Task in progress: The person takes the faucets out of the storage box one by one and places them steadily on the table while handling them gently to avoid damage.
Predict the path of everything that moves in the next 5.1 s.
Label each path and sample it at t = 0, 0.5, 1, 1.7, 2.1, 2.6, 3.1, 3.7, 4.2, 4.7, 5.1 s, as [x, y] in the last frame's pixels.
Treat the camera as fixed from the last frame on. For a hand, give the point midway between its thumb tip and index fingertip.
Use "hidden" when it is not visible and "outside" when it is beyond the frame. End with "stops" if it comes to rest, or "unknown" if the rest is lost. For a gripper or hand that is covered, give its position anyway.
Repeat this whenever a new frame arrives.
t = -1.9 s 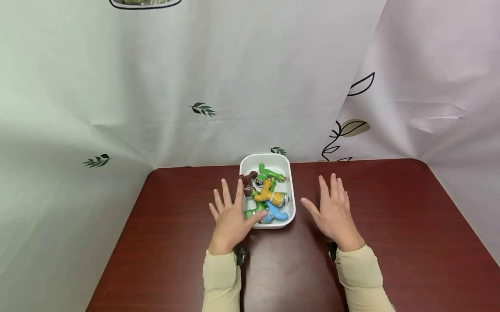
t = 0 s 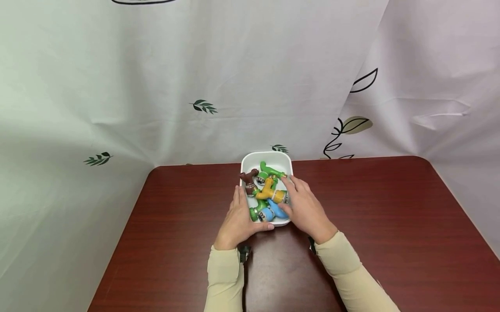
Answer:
yellow faucet: [271, 193] [271, 193] [269, 193] [268, 192] [268, 192] [268, 190] [269, 188] [274, 183] [282, 178] [291, 174] [296, 173]
right hand: [277, 192] [270, 196] [270, 199] [270, 197] [270, 196] [270, 195] [271, 192] [277, 186] [286, 181] [296, 177] [302, 175]

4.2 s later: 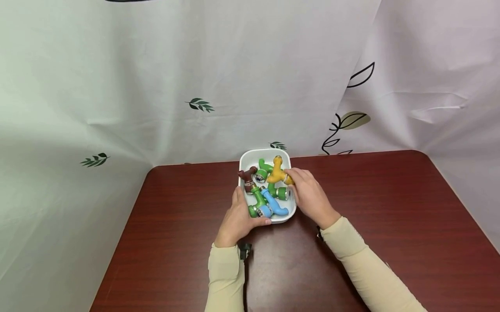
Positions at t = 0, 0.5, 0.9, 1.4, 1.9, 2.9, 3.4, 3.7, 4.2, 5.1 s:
yellow faucet: [280, 175] [289, 171] [295, 170] [301, 169] [306, 170] [304, 174] stops
right hand: [284, 178] [294, 174] [300, 172] [307, 171] [314, 172] [312, 175] stops

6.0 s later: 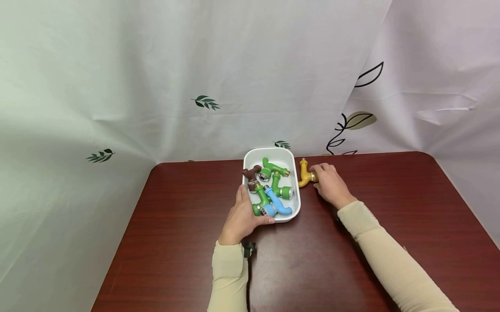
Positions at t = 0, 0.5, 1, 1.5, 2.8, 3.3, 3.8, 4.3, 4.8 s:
right hand: [312, 177] [307, 167] [295, 173] [285, 184] [281, 194] [281, 193] [283, 195] [281, 191] [282, 188]

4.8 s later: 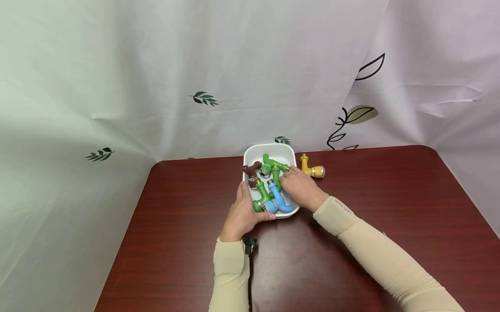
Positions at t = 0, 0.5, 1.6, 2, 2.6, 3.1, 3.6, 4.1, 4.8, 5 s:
green faucet: [277, 179] [277, 175] [282, 171] [284, 169] [289, 167] [297, 168] [310, 169] [317, 170] [329, 170] [330, 170]
right hand: [282, 184] [282, 181] [288, 171] [291, 169] [299, 168] [307, 169] [319, 170] [326, 170] [338, 170] [340, 170]

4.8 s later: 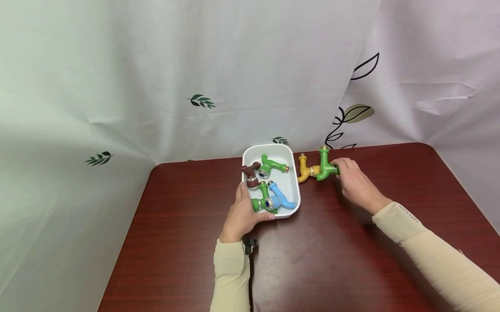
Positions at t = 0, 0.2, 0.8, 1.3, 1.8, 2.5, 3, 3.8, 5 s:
right hand: [335, 169] [338, 170] [343, 170] [344, 171] [342, 172] [342, 172] [341, 172] [340, 167] [319, 161]

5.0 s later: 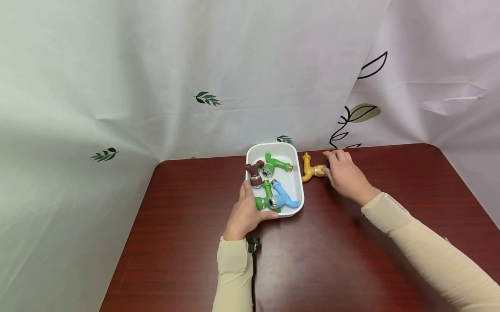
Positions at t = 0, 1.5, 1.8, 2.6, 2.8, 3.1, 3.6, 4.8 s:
right hand: [324, 160] [275, 171] [269, 173] [265, 174] [263, 173] [264, 174] [262, 175] [271, 159]

